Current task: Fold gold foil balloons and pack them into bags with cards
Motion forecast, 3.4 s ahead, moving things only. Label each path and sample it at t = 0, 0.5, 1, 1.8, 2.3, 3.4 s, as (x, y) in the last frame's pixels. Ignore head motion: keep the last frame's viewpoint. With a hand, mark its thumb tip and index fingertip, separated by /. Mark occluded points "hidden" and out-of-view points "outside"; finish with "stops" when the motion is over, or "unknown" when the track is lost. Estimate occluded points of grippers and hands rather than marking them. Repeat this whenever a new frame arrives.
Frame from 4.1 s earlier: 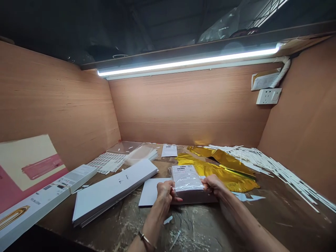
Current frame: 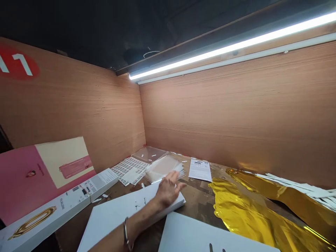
gold foil balloon: (257, 220) (257, 220) (257, 220) outside outside (213, 125)
left hand: (185, 186)/(182, 175) (174, 164)/(171, 164) (217, 184)/(214, 177) (310, 222)/(318, 233) (334, 243)/outside (202, 104)/(200, 107)

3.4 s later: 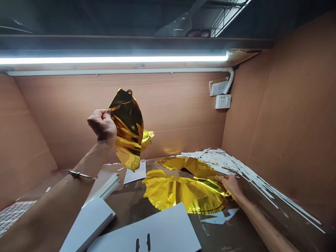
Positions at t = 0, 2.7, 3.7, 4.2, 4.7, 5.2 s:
gold foil balloon: (128, 130) outside outside outside outside (177, 239)
left hand: (110, 110)/(111, 114) outside outside outside outside outside
right hand: (218, 176)/(221, 178) outside (155, 251)/(155, 251) (171, 230)/(164, 227) outside (198, 251)/outside

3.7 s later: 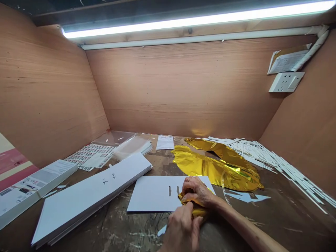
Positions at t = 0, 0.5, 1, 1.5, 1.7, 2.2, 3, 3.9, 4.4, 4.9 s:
white folding header card: (165, 193) (165, 193) (165, 193) (165, 193) (165, 193) (165, 193) (165, 193) (170, 190) (178, 191) (197, 190)
gold foil balloon: (195, 206) (197, 198) (198, 196) (206, 192) (205, 193) (208, 194) (208, 194) (199, 198) (194, 195) hidden
left hand: (199, 216)/(201, 205) (205, 250)/(200, 215) (203, 247)/(202, 209) (194, 209)/(203, 206) (191, 197)/(197, 197) (202, 203)/(201, 200) (195, 190)/(196, 193) (150, 181)/(151, 173) (173, 188)/(174, 178) (207, 218)/(192, 187)
right hand: (184, 196)/(185, 196) (202, 186)/(195, 182) (207, 230)/(196, 220) (223, 208)/(219, 212) (220, 198)/(219, 204) (220, 198)/(216, 199) (224, 198)/(218, 203) (206, 191)/(213, 192) (200, 185)/(204, 184) unknown

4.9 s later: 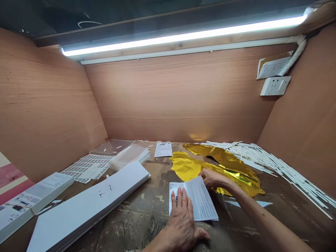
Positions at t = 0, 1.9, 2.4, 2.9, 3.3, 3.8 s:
white folding header card: (195, 200) (205, 201) outside outside outside outside
left hand: (207, 231)/(191, 196) (186, 221)/(184, 202) unknown

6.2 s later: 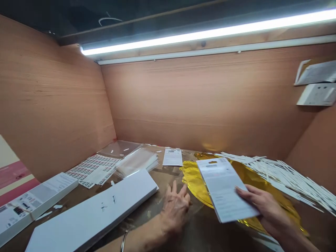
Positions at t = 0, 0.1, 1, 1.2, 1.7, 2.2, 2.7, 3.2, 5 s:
white folding header card: (226, 189) (221, 194) outside outside outside (221, 250) outside (221, 237) (208, 207)
clear plastic bag: hidden hidden hidden (201, 209) (183, 201) (185, 177) (231, 244) (222, 246) (211, 217)
left hand: (188, 202)/(190, 201) (195, 216)/(196, 214) unknown
right hand: (234, 189)/(230, 190) (229, 191)/(228, 194) outside outside outside (238, 250)/(230, 243) (249, 249)/(239, 237) outside (331, 210)/(324, 207)

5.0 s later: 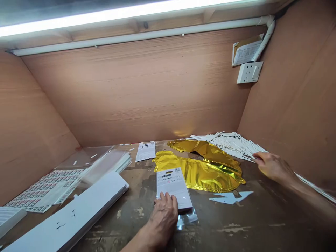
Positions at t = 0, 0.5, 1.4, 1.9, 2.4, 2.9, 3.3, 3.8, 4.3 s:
white folding header card: (173, 188) (174, 180) (166, 195) (168, 197) (165, 206) (166, 205) (167, 205) (163, 195) (165, 199)
clear plastic bag: (176, 196) (174, 182) (168, 201) (171, 207) (167, 213) (166, 207) (167, 207) (163, 197) (165, 201)
left hand: (169, 210)/(174, 199) (177, 194)/(180, 195) (178, 201)/(174, 184) (179, 205)/(176, 187) (174, 232)/(178, 209) (165, 243)/(171, 236) (161, 231)/(167, 223) (154, 219)/(152, 205) (157, 212)/(150, 214)
right hand: (255, 161)/(253, 160) (228, 207)/(228, 219) (189, 217)/(189, 219) outside (232, 216)/(214, 211) (190, 213)/(193, 223) (188, 214)/(188, 209) (180, 219)/(182, 216) (179, 209)/(184, 209)

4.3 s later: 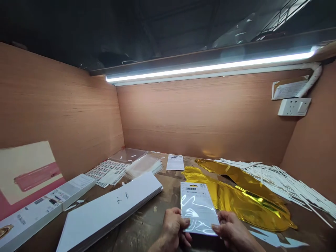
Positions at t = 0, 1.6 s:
right hand: (212, 223)/(216, 225) (261, 198)/(261, 199)

